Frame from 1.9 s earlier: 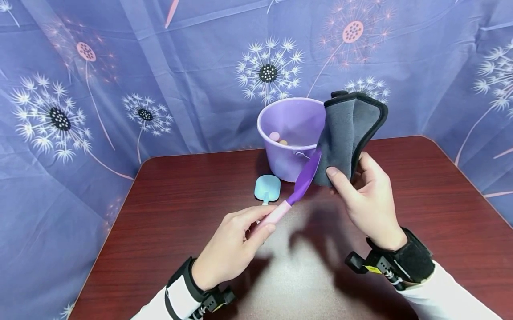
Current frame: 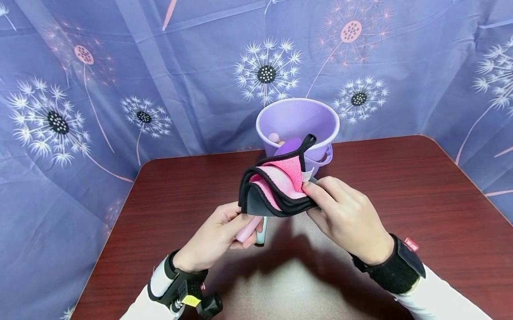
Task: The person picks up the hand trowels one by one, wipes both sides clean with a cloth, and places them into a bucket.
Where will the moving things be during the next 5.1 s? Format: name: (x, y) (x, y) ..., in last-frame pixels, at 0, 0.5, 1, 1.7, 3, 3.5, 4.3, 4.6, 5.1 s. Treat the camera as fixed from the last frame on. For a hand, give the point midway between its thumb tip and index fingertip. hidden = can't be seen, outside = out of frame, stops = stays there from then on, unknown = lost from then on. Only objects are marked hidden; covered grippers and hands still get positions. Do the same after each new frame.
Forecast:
purple trowel with pink handle: (256, 221) (276, 206) (295, 205) (297, 203) (275, 178) (265, 165) (255, 118) (262, 110) (273, 123)
gray and pink cloth: (277, 184) (292, 172) (310, 154) (339, 131) (307, 190) (302, 186) (301, 198) (306, 203) (307, 210)
left hand: (261, 223) (268, 226) (275, 229) (279, 228) (253, 190) (239, 173) (229, 126) (243, 112) (263, 118)
right hand: (311, 193) (326, 177) (342, 164) (345, 160) (309, 191) (307, 196) (328, 212) (333, 213) (336, 217)

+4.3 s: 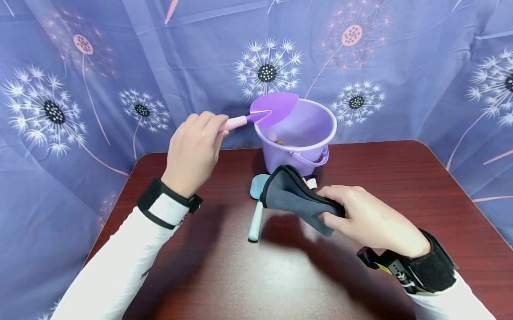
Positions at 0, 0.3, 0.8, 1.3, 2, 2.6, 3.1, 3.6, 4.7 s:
purple trowel with pink handle: (256, 116) (263, 109) (273, 122) (267, 129) stops
light blue trowel: (260, 203) (260, 203) (260, 203) (260, 203) (260, 203) (260, 203) (257, 200) (249, 201) (246, 183)
gray and pink cloth: (298, 197) (302, 203) (303, 209) (302, 211) (304, 206) (306, 194) (305, 192) (305, 193) (311, 154)
left hand: (229, 124) (243, 110) (263, 117) (269, 121) (269, 118) (251, 172) (257, 213) (240, 215) (226, 193)
right hand: (324, 212) (329, 213) (332, 216) (328, 217) (331, 214) (333, 205) (333, 205) (333, 205) (338, 173)

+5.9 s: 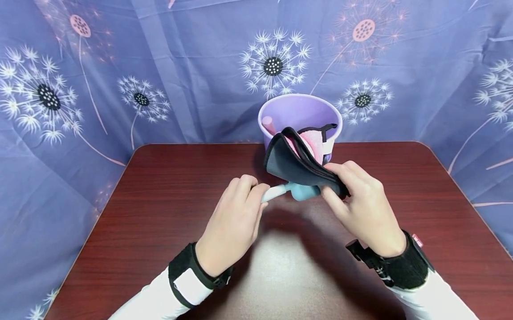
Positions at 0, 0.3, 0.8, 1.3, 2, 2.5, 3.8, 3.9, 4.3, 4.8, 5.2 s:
gray and pink cloth: (301, 162) (295, 164) (296, 162) (291, 166) (312, 158) (322, 149) (308, 167) (308, 168) (310, 164) (304, 165) (304, 165)
right hand: (327, 178) (320, 181) (315, 185) (317, 184) (344, 166) (354, 162) (308, 192) (308, 193) (308, 190) (316, 188) (325, 180)

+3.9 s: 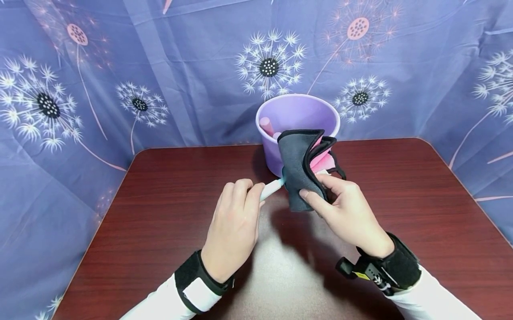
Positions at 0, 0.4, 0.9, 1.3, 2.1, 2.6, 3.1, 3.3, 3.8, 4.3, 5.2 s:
light blue trowel: (281, 181) (281, 182) (284, 187) (283, 189) (287, 189) (284, 182) (283, 184) (282, 185) (279, 187) (273, 199) (283, 192)
gray and pink cloth: (305, 167) (307, 164) (301, 165) (301, 164) (309, 161) (309, 158) (303, 165) (303, 167) (300, 170) (288, 172) (300, 164)
right hand: (306, 192) (305, 189) (313, 188) (323, 179) (342, 167) (335, 174) (311, 190) (307, 193) (304, 195) (309, 191) (334, 170)

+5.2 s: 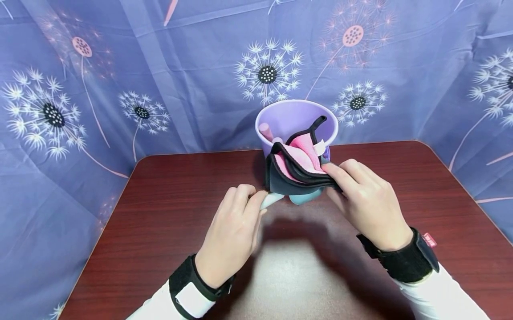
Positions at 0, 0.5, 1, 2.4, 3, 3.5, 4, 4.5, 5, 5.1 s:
light blue trowel: (281, 196) (281, 191) (276, 182) (269, 182) (263, 197) (276, 196) (281, 185) (281, 186) (286, 188) (286, 188)
gray and pink cloth: (298, 168) (305, 162) (313, 152) (297, 182) (286, 175) (293, 168) (313, 152) (333, 139) (325, 141) (323, 141)
left hand: (269, 200) (266, 198) (258, 192) (259, 192) (261, 196) (265, 200) (260, 197) (261, 200) (268, 204) (268, 205)
right hand: (331, 173) (342, 168) (345, 165) (299, 205) (308, 194) (325, 177) (345, 165) (357, 158) (346, 163) (344, 163)

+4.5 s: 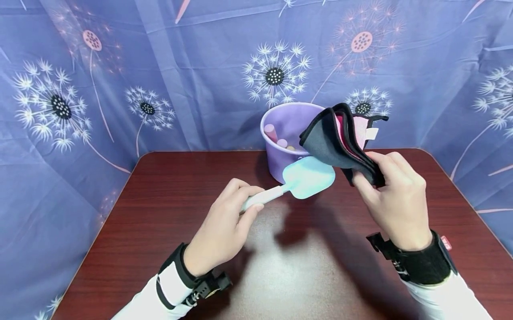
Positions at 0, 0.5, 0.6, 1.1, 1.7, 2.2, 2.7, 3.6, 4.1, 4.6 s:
light blue trowel: (287, 188) (292, 190) (292, 189) (290, 191) (289, 191) (282, 191) (250, 205) (281, 181) (284, 178) (285, 179)
gray and pink cloth: (341, 142) (332, 145) (331, 144) (323, 145) (302, 158) (295, 166) (290, 182) (325, 145) (339, 148) (320, 166)
left hand: (267, 201) (273, 205) (273, 206) (271, 208) (269, 212) (266, 212) (255, 204) (260, 204) (273, 206) (275, 202)
right hand: (364, 163) (353, 167) (351, 166) (343, 167) (330, 178) (323, 185) (331, 183) (349, 164) (330, 178) (317, 190)

